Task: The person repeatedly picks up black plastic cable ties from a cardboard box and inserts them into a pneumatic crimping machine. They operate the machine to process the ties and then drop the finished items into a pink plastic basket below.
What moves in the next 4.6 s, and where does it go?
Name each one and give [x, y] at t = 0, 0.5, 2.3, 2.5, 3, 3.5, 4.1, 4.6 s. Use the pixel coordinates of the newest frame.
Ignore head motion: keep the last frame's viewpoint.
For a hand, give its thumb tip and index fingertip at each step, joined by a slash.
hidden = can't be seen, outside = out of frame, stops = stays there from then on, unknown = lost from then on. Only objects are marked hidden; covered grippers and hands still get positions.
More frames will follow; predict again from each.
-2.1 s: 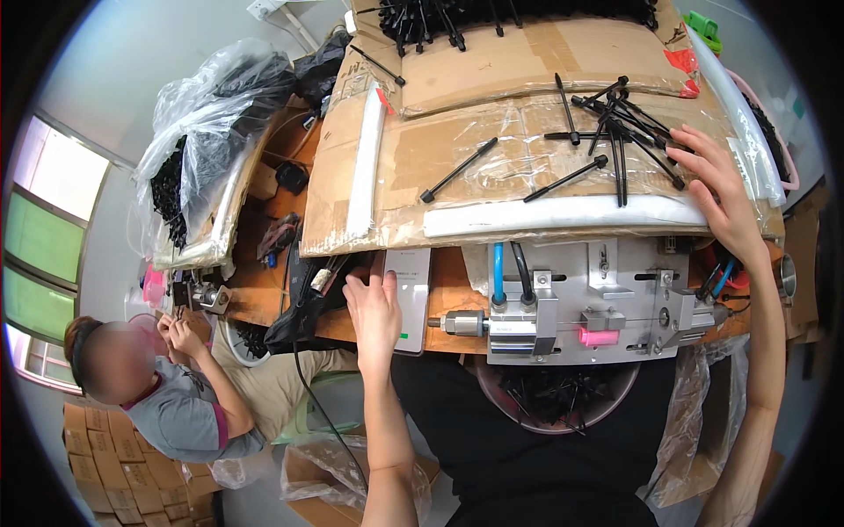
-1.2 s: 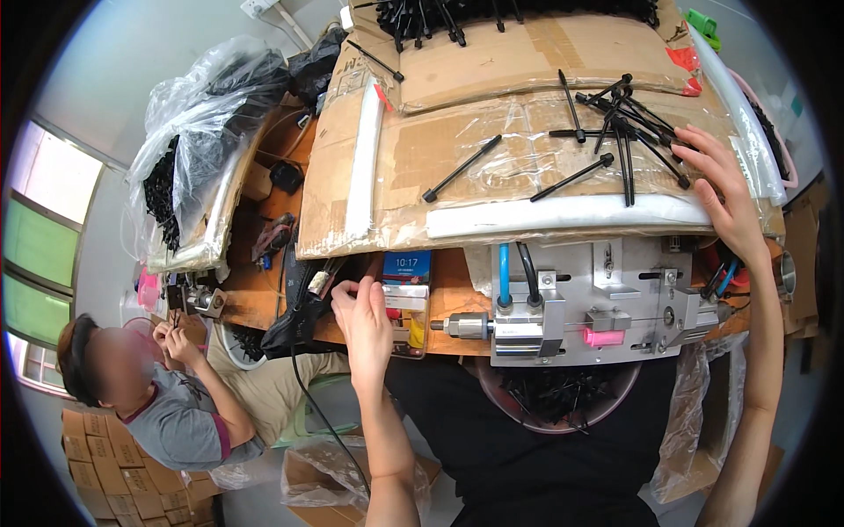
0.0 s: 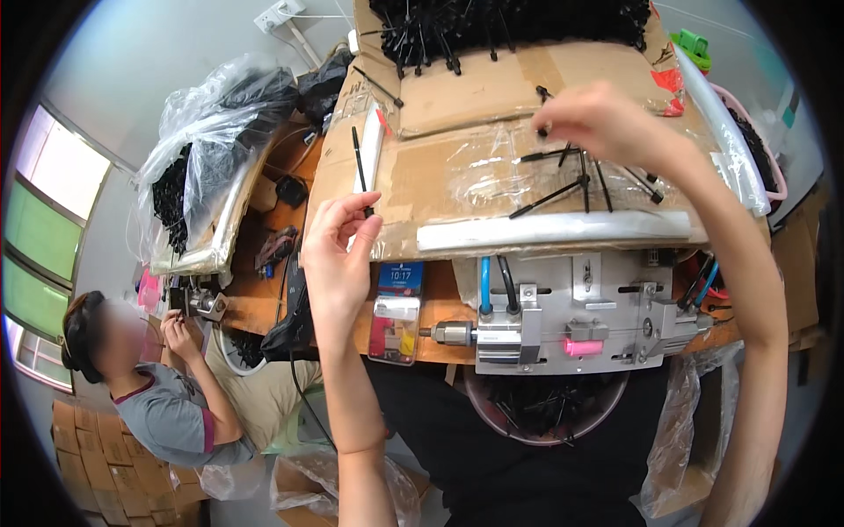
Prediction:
black cable tie: [360, 166] [544, 332] hidden hidden hidden hidden hidden hidden
black cable tie: [543, 129] [741, 187] hidden hidden hidden hidden hidden hidden
black cable tie: [549, 196] [549, 196] hidden hidden hidden [504, 213] [582, 330] hidden
black cable tie: hidden hidden hidden [612, 143] [648, 148] [620, 169] [738, 220] [581, 340]
left hand: [368, 220]/[371, 201] [551, 398]/[560, 345] [565, 175]/[563, 168] [534, 168]/[537, 156] [539, 179]/[530, 171] [515, 244]/[503, 229] [570, 389]/[583, 343] [553, 402]/[558, 351]
right hand: [556, 137]/[538, 128] [780, 248]/[763, 208] [631, 157]/[628, 140] [634, 148]/[635, 133] [685, 155]/[687, 145] [656, 170]/[658, 156] [744, 282]/[740, 257] [574, 396]/[586, 353]

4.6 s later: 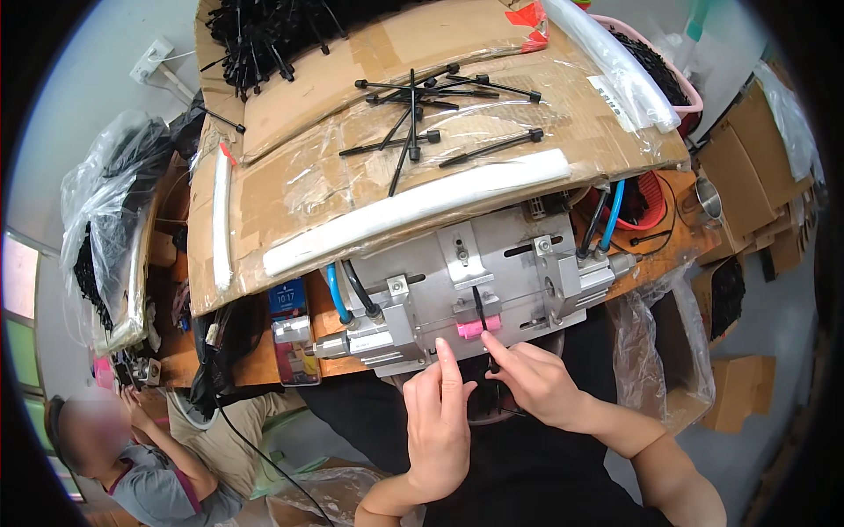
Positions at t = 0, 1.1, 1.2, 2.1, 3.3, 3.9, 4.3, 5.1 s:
black cable tie: [401, 163] [386, 176] [371, 185] [477, 302] hidden hidden hidden hidden
black cable tie: hidden [422, 82] [422, 83] [610, 181] [483, 332] hidden hidden hidden
black cable tie: [374, 146] [374, 146] [374, 146] [374, 146] [419, 301] [468, 311] hidden hidden
black cable tie: [491, 148] [491, 148] [491, 148] [491, 148] [533, 130] [579, 249] [479, 317] hidden
black cable tie: hidden hidden hidden [280, 139] [280, 139] [280, 139] [283, 127] [481, 307]
black cable tie: hidden hidden [374, 160] [374, 160] [374, 160] [374, 160] [374, 160] [417, 91]
left hand: [468, 388]/[447, 339] [347, 211]/[354, 196] [337, 230]/[348, 211] [487, 363]/[479, 319] [443, 367]/[446, 334] [481, 376]/[483, 323] [279, 183]/[278, 151] [482, 377]/[486, 327]
right hand: [495, 374]/[487, 330] [474, 99]/[471, 89] [470, 96]/[467, 87] [613, 270]/[627, 243] [544, 128]/[520, 99] [556, 317]/[562, 287] [498, 366]/[482, 330] [465, 143]/[443, 119]

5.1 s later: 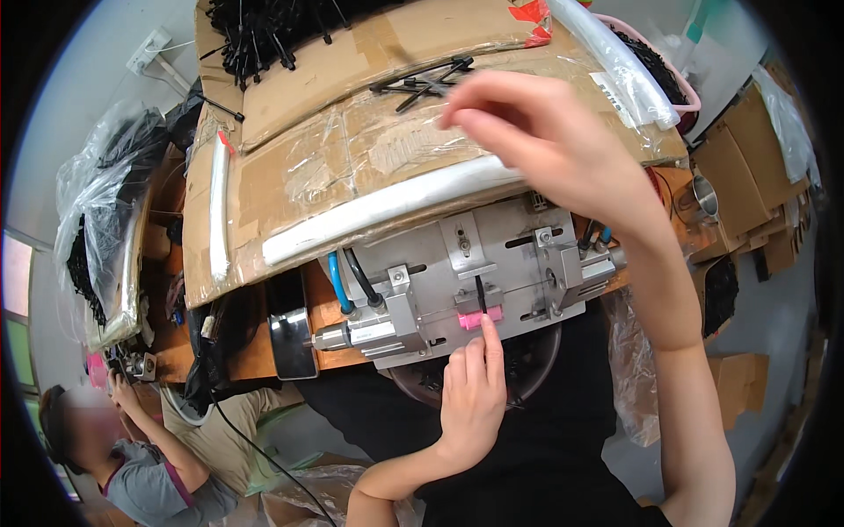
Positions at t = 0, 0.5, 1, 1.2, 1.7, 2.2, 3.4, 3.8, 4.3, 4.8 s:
black cable tie: [481, 298] [483, 323] hidden hidden hidden hidden hidden hidden hidden hidden
black cable tie: [425, 79] [492, 307] [482, 322] hidden hidden hidden hidden hidden hidden hidden
black cable tie: hidden hidden hidden hidden [339, 173] [472, 305] hidden hidden hidden hidden
black cable tie: hidden [415, 77] [415, 77] [412, 82] [407, 91] [508, 54] [477, 313] hidden hidden hidden
black cable tie: hidden hidden hidden hidden [372, 151] [372, 151] [416, 185] [477, 300] [476, 297] [481, 319]
black cable tie: [496, 80] [496, 80] [496, 80] [496, 80] [496, 80] [496, 80] [496, 80] [514, 79] [586, 265] [504, 303]
left hand: [480, 369]/[485, 318] [475, 381]/[467, 331] [432, 202]/[428, 143] [464, 75]/[452, 62] [366, 213]/[359, 189] [484, 376]/[477, 326] [435, 196]/[418, 175] [479, 370]/[482, 322] [477, 368]/[480, 314] [484, 377]/[467, 323]
right hand: [470, 132]/[448, 108] [512, 367]/[500, 322] [522, 271]/[506, 221] [462, 43]/[448, 36] [448, 91]/[446, 82] [557, 86]/[535, 69] [518, 314]/[503, 272] [544, 122]/[525, 99] [562, 326]/[570, 308] [506, 361]/[508, 313]

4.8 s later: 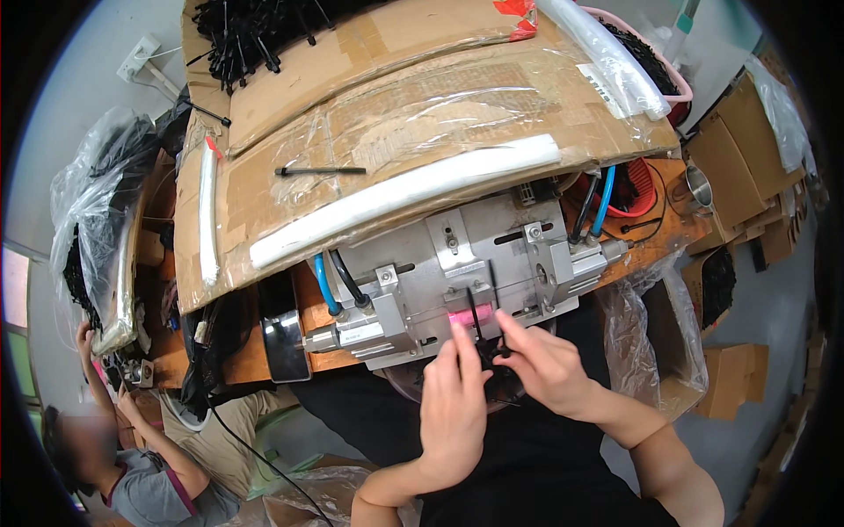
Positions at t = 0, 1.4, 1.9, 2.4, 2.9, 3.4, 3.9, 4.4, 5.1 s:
black cable tie: [320, 171] [470, 290] hidden hidden hidden hidden hidden hidden hidden
bunch of black cable ties: hidden hidden hidden outside outside outside outside [407, 73] [414, 67]
left hand: [479, 376]/[460, 322] [486, 358]/[477, 307] [273, 18]/[279, 12] outside outside outside outside [383, 42]/[341, 50] [340, 202]/[321, 189]
right hand: [501, 359]/[501, 310] [553, 339]/[555, 313] outside outside outside outside outside [397, 10]/[403, 2] [445, 145]/[431, 136]

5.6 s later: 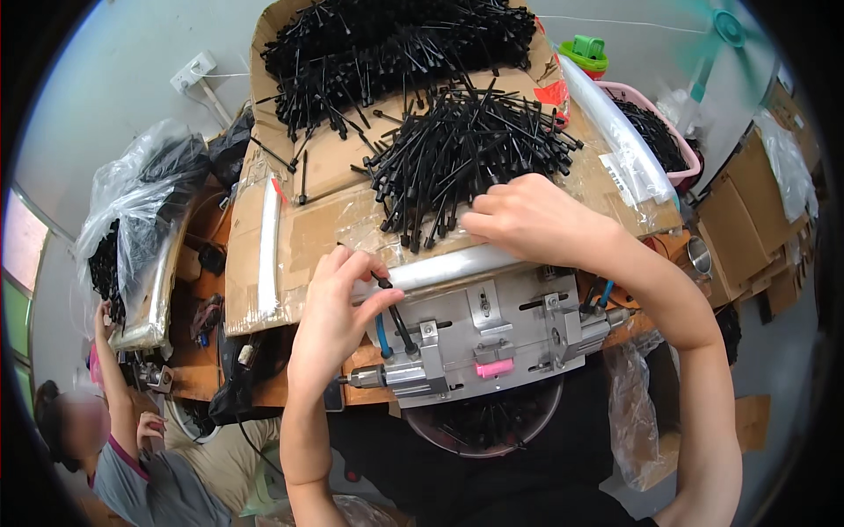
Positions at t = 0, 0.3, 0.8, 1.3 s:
black cable tie: [363, 263] [339, 271] [467, 356] [494, 348]
black cable tie: hidden hidden [643, 134] [657, 250]
left hand: [395, 292]/[378, 277] [344, 281]/[343, 270] [481, 417]/[474, 377] [498, 401]/[498, 363]
right hand: [484, 235]/[484, 227] [431, 213]/[428, 204] [722, 184]/[669, 146] [668, 324]/[664, 290]

